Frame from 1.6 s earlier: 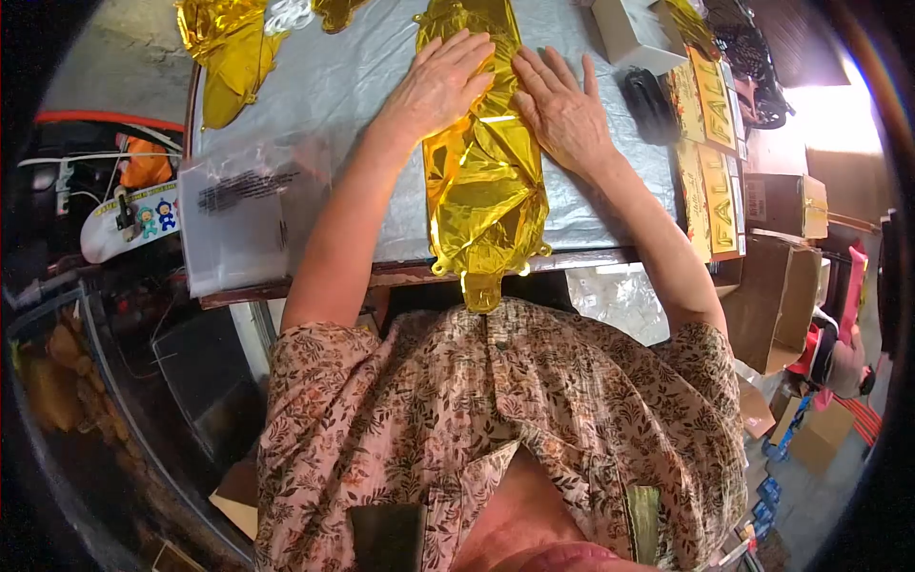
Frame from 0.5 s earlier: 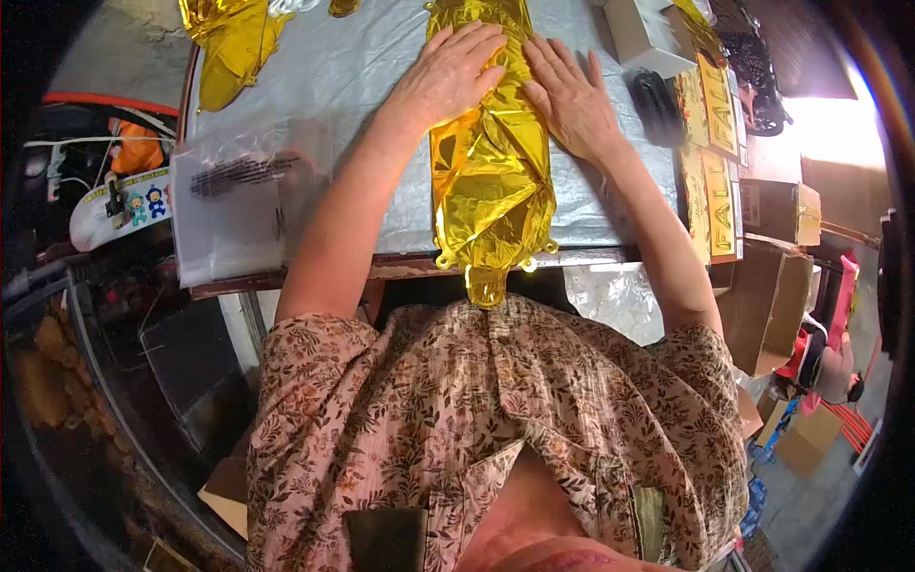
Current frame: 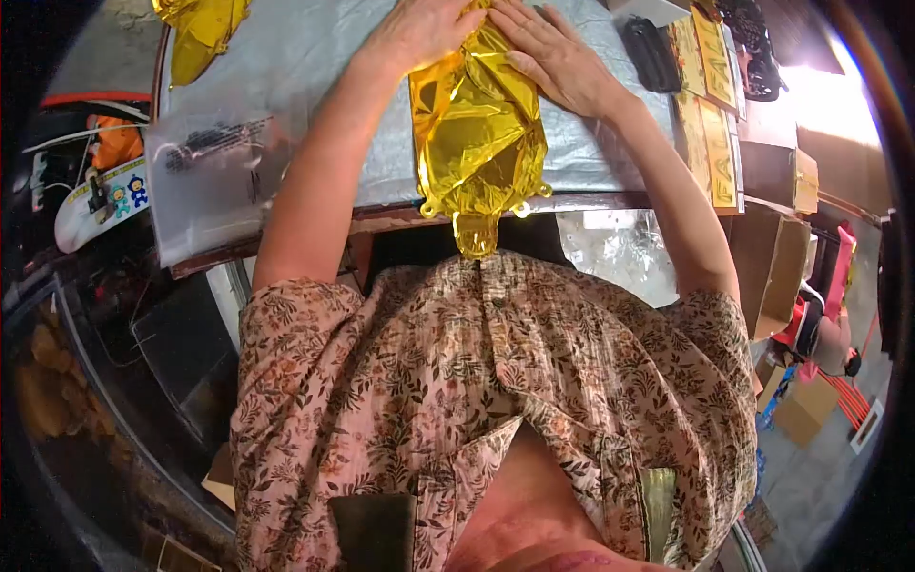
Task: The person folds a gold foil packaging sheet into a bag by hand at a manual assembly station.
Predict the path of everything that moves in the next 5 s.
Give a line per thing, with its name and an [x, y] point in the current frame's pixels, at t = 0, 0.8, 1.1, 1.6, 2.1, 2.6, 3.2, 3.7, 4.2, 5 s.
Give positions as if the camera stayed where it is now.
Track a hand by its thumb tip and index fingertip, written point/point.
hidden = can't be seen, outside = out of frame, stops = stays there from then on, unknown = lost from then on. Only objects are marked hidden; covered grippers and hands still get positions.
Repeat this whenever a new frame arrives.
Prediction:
gold foil balloon sheet: [476, 83] [478, 80] [472, 86] [471, 68] [474, 70] [469, 67] [469, 70] [473, 70] [473, 62] [476, 62]
left hand: [478, 13]/outside [482, 13]/outside [481, 13]/outside [481, 14]/outside [481, 11]/outside outside [425, 14]/outside [407, 80]/[424, 59] [410, 62]/[436, 39] [427, 37]/[448, 14]
right hand: [509, 59]/[497, 5] [510, 98]/[482, 72] [465, 130]/[426, 92] [513, 140]/[470, 122] [521, 43]/[512, 9] [520, 45]/[511, 9] stops

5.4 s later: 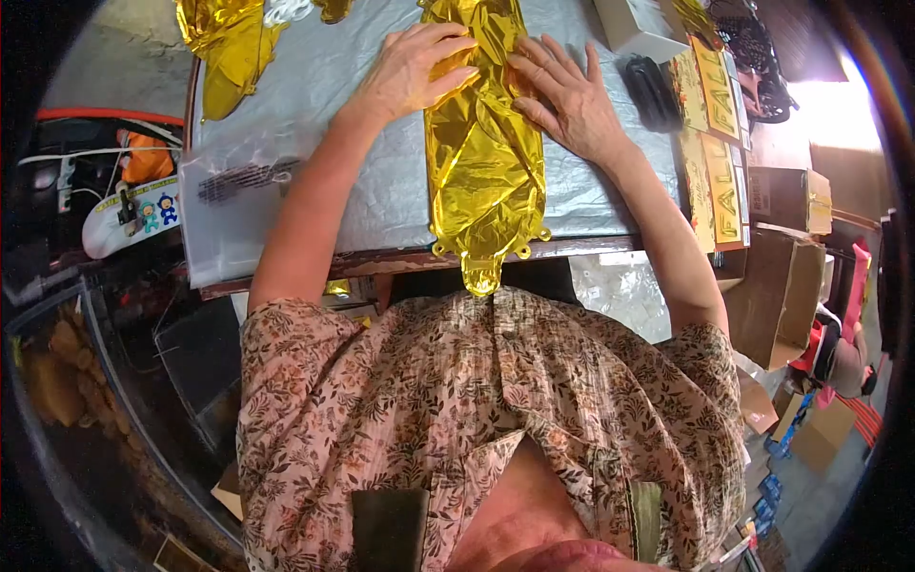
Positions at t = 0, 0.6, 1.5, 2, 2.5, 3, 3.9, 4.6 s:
gold foil balloon sheet: [485, 117] [484, 118] [482, 122] [483, 124] [484, 123] [488, 118] [481, 115] [481, 99]
right hand: [522, 101]/[515, 61] [521, 85]/[518, 43] [549, 137]/[529, 92] [548, 107]/[528, 93] [548, 109]/[531, 97] [549, 109]/[530, 96] [544, 110]/[531, 94] [541, 100]/[534, 94]

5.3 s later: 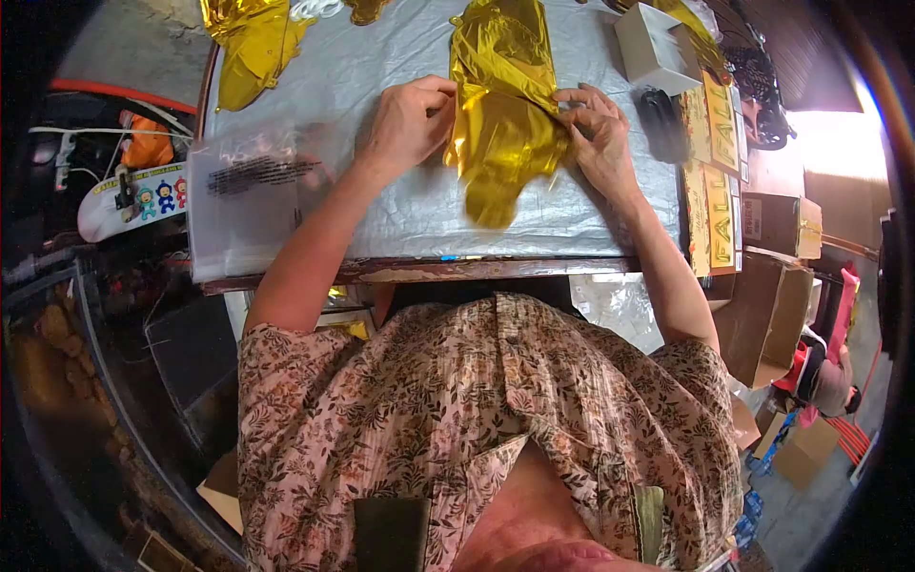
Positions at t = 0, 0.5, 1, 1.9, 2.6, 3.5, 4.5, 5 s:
gold foil balloon sheet: [508, 103] [507, 70] [503, 69] [505, 67] [506, 62] hidden [505, 64] [506, 61]
left hand: [465, 103]/[458, 102] [468, 101]/[446, 110] [465, 108]/[445, 114] [470, 99]/[453, 76] [500, 107]/[495, 59] [460, 79]/[440, 29] [468, 67]/[438, 55] [488, 39]/[453, 27]
right hand: [555, 123]/[556, 123] [552, 112]/[558, 112] [551, 111]/[561, 115] [509, 155]/[525, 98] [517, 122]/[533, 74] unknown

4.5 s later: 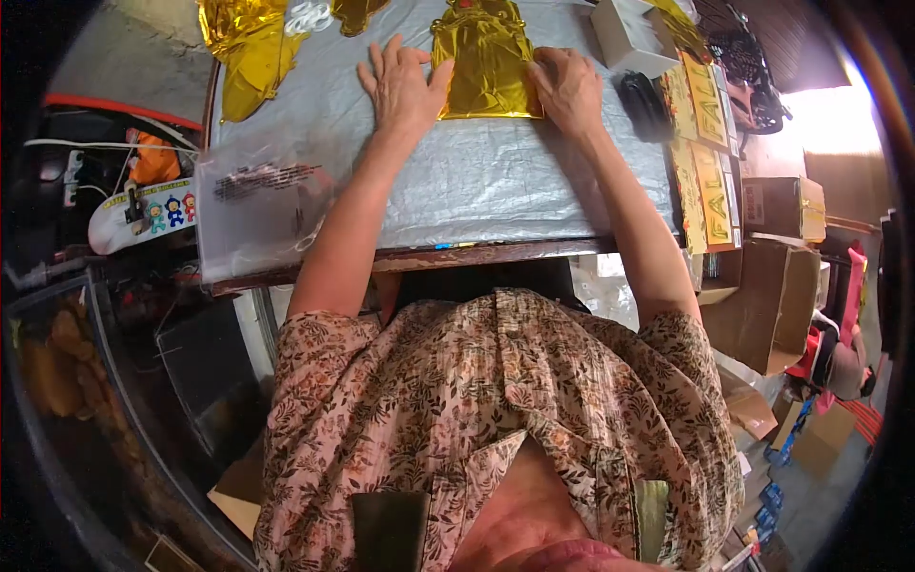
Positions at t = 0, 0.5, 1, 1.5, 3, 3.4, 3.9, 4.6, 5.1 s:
gold foil balloon sheet: [486, 61] [488, 60] [492, 60] [494, 64] [523, 152] [519, 147] [517, 150] [502, 128] [501, 127]
left hand: [451, 68]/[423, 59] [470, 41]/[436, 32] [479, 39]/[450, 28] [480, 46]/[461, 26] [441, 159]/[466, 145] [467, 113]/[466, 89] [472, 116]/[471, 85] [456, 92]/[461, 61] [455, 91]/[464, 62]
right hand: [532, 64]/[543, 50] [524, 60]/[538, 47] [521, 60]/[534, 45] [525, 48]/[531, 46] [568, 188]/[558, 172] [573, 147]/[559, 112] [534, 122]/[530, 85] [519, 94]/[517, 55] [513, 91]/[514, 55]

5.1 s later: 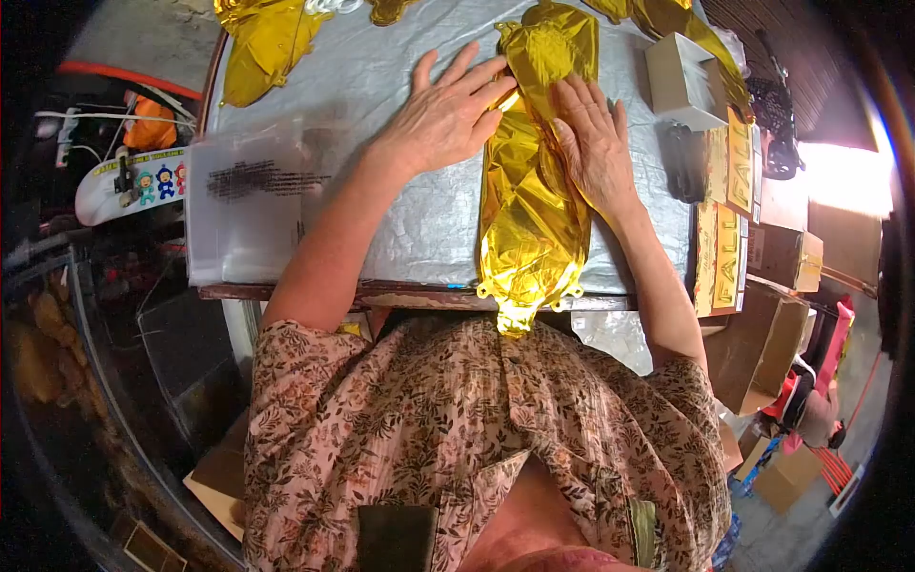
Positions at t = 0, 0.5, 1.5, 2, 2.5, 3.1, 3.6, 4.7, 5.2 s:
left hand: [493, 113]/[508, 80] [495, 111]/[510, 80] [515, 148]/[515, 84] [517, 156]/[510, 71] [528, 119]/[548, 84] [527, 117]/[538, 90] [527, 119]/[534, 88] [470, 178]/[508, 167] [504, 165]/[566, 148]
right hand: [556, 124]/[565, 84] [537, 131]/[544, 87] [537, 131]/[540, 90] [535, 131]/[542, 90] [537, 130]/[547, 89] [576, 144]/[582, 111] [594, 146]/[590, 117] [588, 166]/[581, 147] [585, 167]/[578, 146]

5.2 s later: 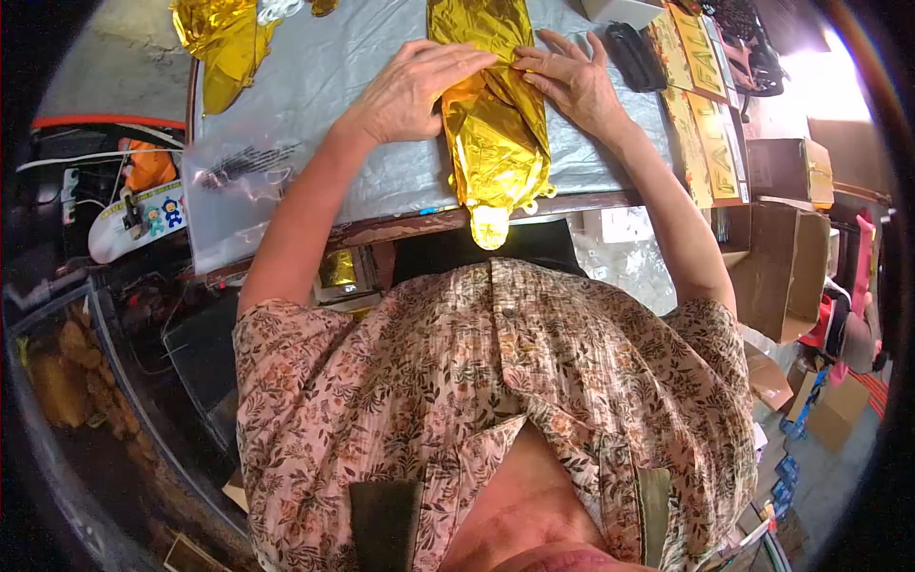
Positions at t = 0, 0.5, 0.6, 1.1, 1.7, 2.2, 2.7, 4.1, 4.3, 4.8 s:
gold foil balloon sheet: [489, 83] [488, 80] [487, 78] [489, 79] [478, 43] [470, 27] [472, 29] [467, 34] stops
left hand: [448, 93]/[495, 58] [464, 101]/[484, 67] [464, 100]/[484, 66] [430, 86]/[430, 75] [435, 77]/[429, 36] [439, 71]/[422, 77] [441, 77]/[424, 78] [426, 78]/[413, 75] stops
right hand: [531, 80]/[519, 63] [538, 76]/[524, 58] [533, 76]/[524, 60] [530, 74]/[525, 64] [528, 64]/[530, 67] [526, 59]/[535, 61] [526, 66]/[536, 65] [519, 70]/[519, 61] stops

